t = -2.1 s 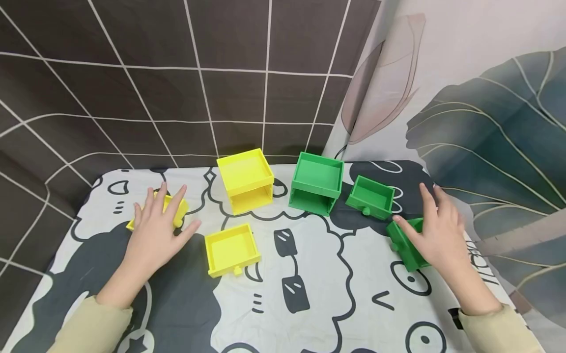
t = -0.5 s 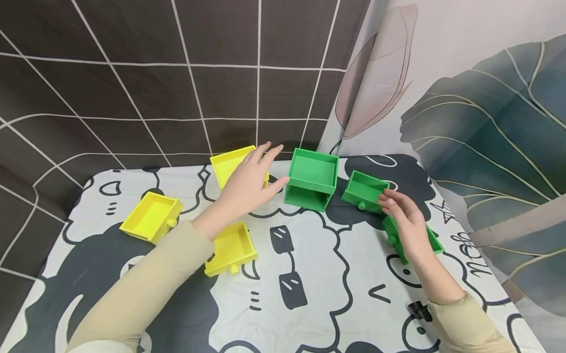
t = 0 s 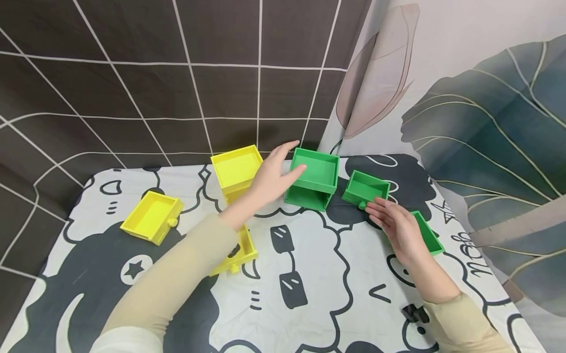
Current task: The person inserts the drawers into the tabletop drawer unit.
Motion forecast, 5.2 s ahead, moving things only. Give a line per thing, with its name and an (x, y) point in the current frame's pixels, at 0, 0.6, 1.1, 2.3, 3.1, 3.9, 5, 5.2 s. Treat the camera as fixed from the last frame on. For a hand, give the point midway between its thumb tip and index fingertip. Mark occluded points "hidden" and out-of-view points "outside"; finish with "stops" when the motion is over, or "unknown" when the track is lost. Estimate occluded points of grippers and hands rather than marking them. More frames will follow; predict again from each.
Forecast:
left hand: (305, 153) (309, 150) (302, 151) (304, 160) (300, 168) (297, 168) unknown
right hand: (384, 200) (374, 208) (371, 211) (370, 205) (369, 197) (380, 194) (385, 215) (385, 219)

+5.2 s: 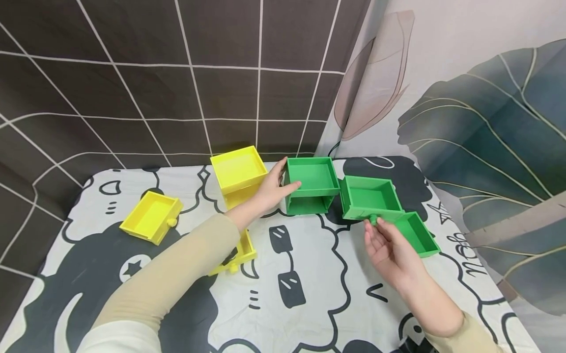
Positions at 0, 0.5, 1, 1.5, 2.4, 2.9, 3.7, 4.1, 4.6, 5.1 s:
green drawer with knob: (371, 198) (364, 213) (344, 219) (325, 221) (317, 214) (318, 213) (315, 206) (313, 202) stops
right hand: (382, 219) (379, 236) (357, 240) (338, 241) (330, 232) (331, 233) (325, 221) (320, 210) (319, 203) (328, 209)

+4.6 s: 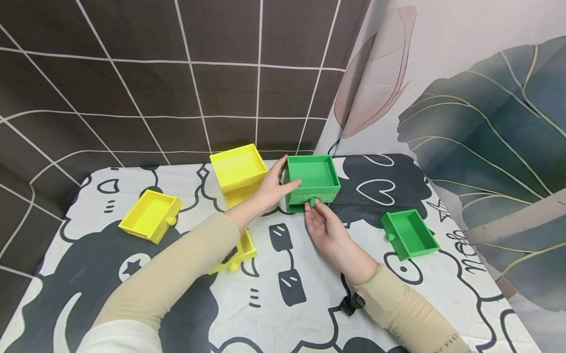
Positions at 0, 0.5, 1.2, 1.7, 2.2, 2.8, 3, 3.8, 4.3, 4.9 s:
green drawer with knob: (410, 234) (410, 234) (410, 234) (410, 234) (410, 234) (410, 234) (410, 234) (405, 230) (395, 228) (380, 225)
right hand: (319, 202) (328, 207) (362, 218) (378, 225) (384, 231) (392, 234) (395, 232) (397, 234) (390, 235) (378, 237)

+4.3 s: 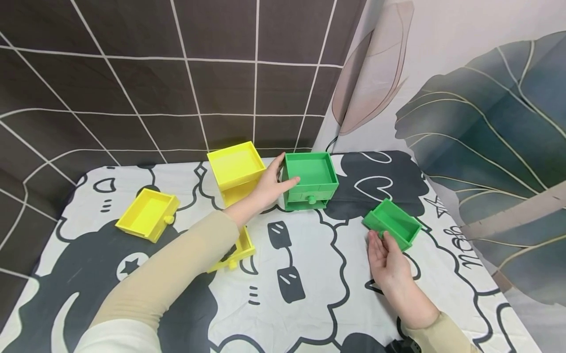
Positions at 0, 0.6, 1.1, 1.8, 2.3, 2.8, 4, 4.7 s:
green drawer with knob: (393, 225) (378, 221) (363, 220) (344, 224) (331, 225) (318, 224) (313, 216) (311, 211)
right hand: (388, 231) (376, 233) (363, 236) (347, 242) (334, 244) (322, 243) (317, 233) (314, 223)

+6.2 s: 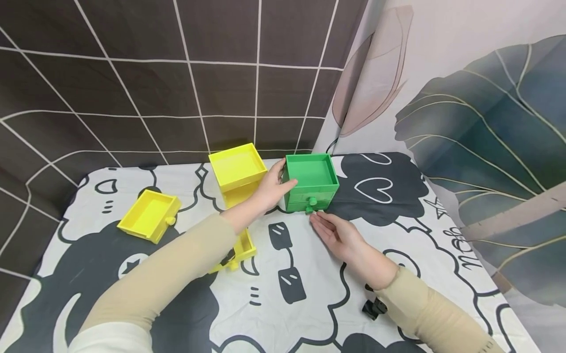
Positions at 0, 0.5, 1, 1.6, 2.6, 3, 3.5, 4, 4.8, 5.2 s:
yellow drawer with knob: (241, 248) (241, 248) (241, 248) (241, 248) (241, 248) (241, 248) (241, 248) (241, 248) (224, 240) (223, 241)
left hand: (293, 168) (283, 176) (269, 186) (243, 209) (243, 263) (236, 273) (235, 272) (238, 266) stops
right hand: (323, 212) (331, 207) (330, 198) (317, 183) (269, 159) (263, 155) (256, 150) (255, 146) (256, 150) (260, 154)

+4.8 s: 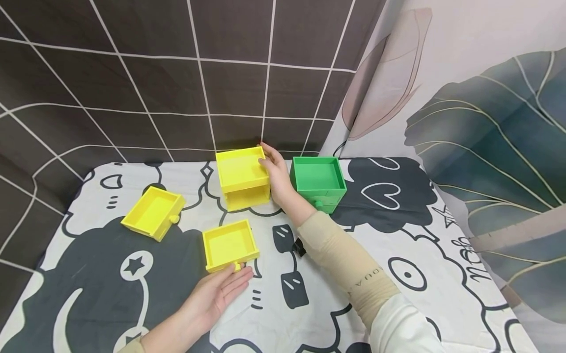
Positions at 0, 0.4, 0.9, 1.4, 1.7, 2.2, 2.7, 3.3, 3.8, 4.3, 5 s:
yellow drawer with knob: (230, 245) (228, 244) (226, 229) (242, 216) (241, 213) (242, 211) (241, 204) (242, 195) stops
left hand: (243, 266) (241, 264) (237, 249) (250, 237) (250, 234) (250, 230) (250, 219) (250, 198) (250, 200) (231, 218) (214, 226)

